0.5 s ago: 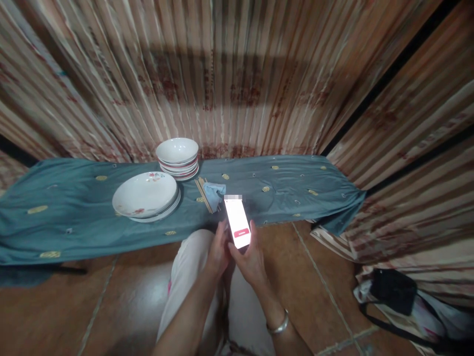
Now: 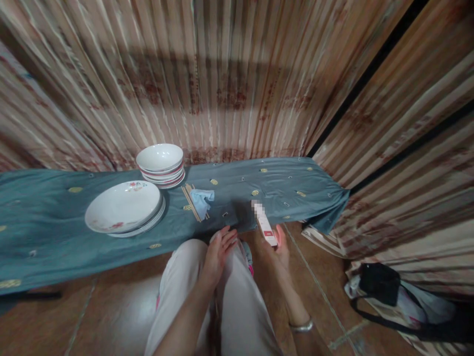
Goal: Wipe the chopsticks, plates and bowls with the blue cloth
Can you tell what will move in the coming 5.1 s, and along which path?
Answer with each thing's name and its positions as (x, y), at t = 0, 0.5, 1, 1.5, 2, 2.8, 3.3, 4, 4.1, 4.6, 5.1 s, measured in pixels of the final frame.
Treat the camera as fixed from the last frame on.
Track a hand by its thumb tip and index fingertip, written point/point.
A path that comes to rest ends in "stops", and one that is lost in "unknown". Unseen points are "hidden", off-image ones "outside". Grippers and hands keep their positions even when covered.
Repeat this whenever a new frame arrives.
smartphone: (264, 223) (314, 195) (317, 194) (319, 193) stops
light blue cloth: (201, 201) (201, 201) (201, 201) (201, 201) (201, 201) (199, 198) (207, 192) (210, 198) (209, 198) (204, 199) (203, 199)
left hand: (218, 231)/(228, 228) (213, 232)/(225, 229) (214, 231)/(222, 228) (211, 231)/(219, 228) (197, 236)/(203, 232) (197, 222)/(200, 221) (208, 214)/(208, 208) (212, 215)/(213, 208) (210, 215)/(212, 209) (200, 215)/(204, 204) (198, 209)/(202, 197)
right hand: (263, 239)/(278, 225) (309, 203)/(328, 199) unknown

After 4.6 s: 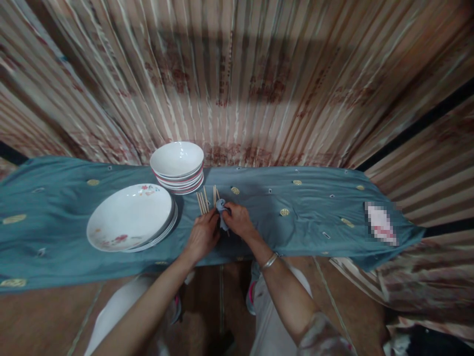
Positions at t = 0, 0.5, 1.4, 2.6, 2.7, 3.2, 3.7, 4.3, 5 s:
pair of wooden chopsticks: (216, 200) (216, 202) (220, 203) (226, 202) (225, 202) (224, 196) (219, 196) (222, 196) (231, 196)
left hand: (215, 231)/(222, 217) (214, 222)/(220, 207) (212, 219)/(216, 213) (221, 217)/(219, 214) (221, 217)/(219, 213) (220, 216)/(218, 218) (218, 217)/(215, 221) (222, 217)/(219, 222) (230, 222)/(231, 221)
right hand: (225, 211)/(222, 209) (224, 209)/(220, 206) (225, 206)/(222, 206) (223, 201)/(224, 202) (222, 202)/(223, 203) (224, 197)/(223, 203) (224, 196)/(214, 206) (217, 203)/(218, 207) (229, 196)/(228, 203)

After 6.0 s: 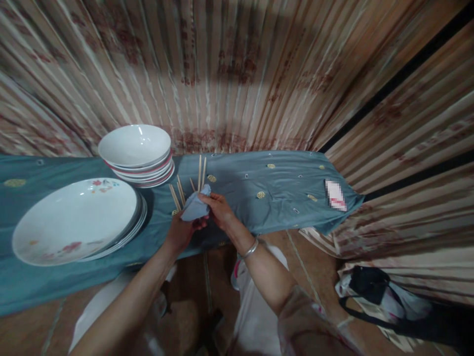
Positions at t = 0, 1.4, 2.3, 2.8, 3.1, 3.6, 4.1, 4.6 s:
light blue cloth: (196, 206) (204, 197) (197, 205) (207, 196) (215, 189) (224, 184) (217, 187) (198, 201)
pair of wooden chopsticks: (200, 188) (208, 190) (200, 189) (210, 193) (216, 198) (218, 203) (215, 201) (203, 186)
left hand: (203, 213)/(204, 213) (211, 214)/(207, 217) (204, 213)/(203, 211) (213, 217)/(209, 219) (215, 219)/(211, 223) (218, 222)/(213, 225) (215, 219)/(212, 222) (203, 213)/(203, 214)
right hand: (197, 194)/(199, 201) (206, 185)/(207, 189) (198, 195)/(199, 200) (208, 185)/(209, 188) (218, 179)/(218, 182) (230, 174)/(229, 177) (222, 177)/(221, 180) (200, 190)/(200, 194)

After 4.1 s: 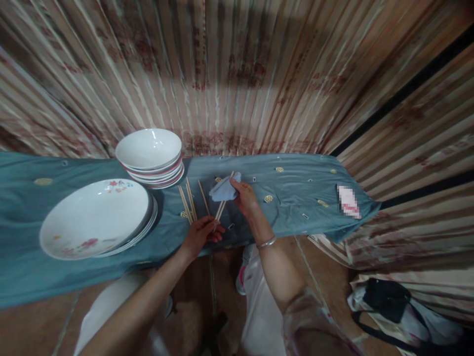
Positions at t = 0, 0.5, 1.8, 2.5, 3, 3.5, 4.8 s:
light blue cloth: (224, 189) (206, 203) (215, 193) (226, 186) (217, 191) (202, 205) (219, 192)
pair of wooden chopsticks: (222, 204) (211, 188) (216, 195) (220, 205) (216, 201) (206, 188) (217, 200)
left hand: (222, 221)/(219, 224) (211, 215)/(211, 215) (215, 217)/(214, 220) (217, 224)/(216, 228) (214, 221)/(214, 225) (206, 218)/(207, 218) (215, 221)/(214, 226)
right hand: (230, 179)/(229, 183) (209, 192)/(208, 196) (219, 183)/(219, 187) (231, 177)/(231, 179) (222, 181)/(222, 185) (204, 194)/(204, 199) (222, 181)/(223, 184)

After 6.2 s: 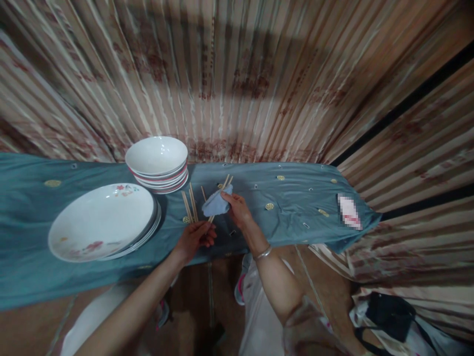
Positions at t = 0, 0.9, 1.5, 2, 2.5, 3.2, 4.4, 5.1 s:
light blue cloth: (216, 203) (212, 220) (211, 241) (222, 218) (215, 217) (203, 215) (223, 200) (215, 205)
pair of wooden chopsticks: (218, 201) (210, 196) (195, 214) (209, 219) (198, 204) (208, 213) (216, 221) (211, 222)
left hand: (215, 223)/(215, 228) (200, 215)/(201, 216) (192, 215)/(202, 205) (197, 217)/(202, 214) (203, 213)/(203, 214) (211, 222)/(211, 228) (221, 228)/(222, 231) (217, 224)/(218, 227)
right hand: (221, 192)/(220, 196) (210, 208)/(210, 210) (203, 231)/(205, 231) (221, 203)/(222, 212) unknown

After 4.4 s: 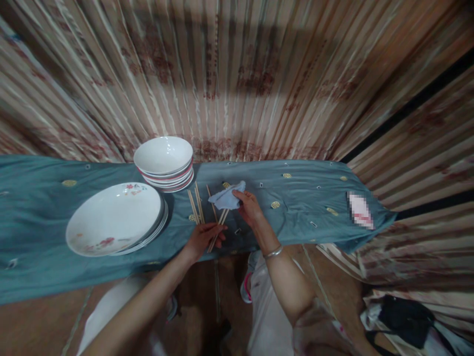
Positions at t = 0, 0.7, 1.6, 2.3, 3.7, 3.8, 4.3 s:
light blue cloth: (227, 198) (220, 203) (212, 211) (224, 200) (213, 211) (214, 211) (224, 201)
pair of wooden chopsticks: (221, 220) (216, 220) (213, 211) (218, 220) (215, 211) (215, 211) (217, 220)
left hand: (226, 226)/(227, 229) (222, 222)/(223, 226) (216, 221)/(216, 223) (224, 224)/(223, 226) (216, 224)/(216, 225) (217, 224)/(215, 225) (222, 226)/(220, 225)
right hand: (232, 191)/(233, 194) (223, 196)/(223, 198) (214, 206)/(215, 207) (227, 194)/(228, 195) (216, 205)/(216, 205) (216, 205)/(216, 204) (227, 195)/(228, 196)

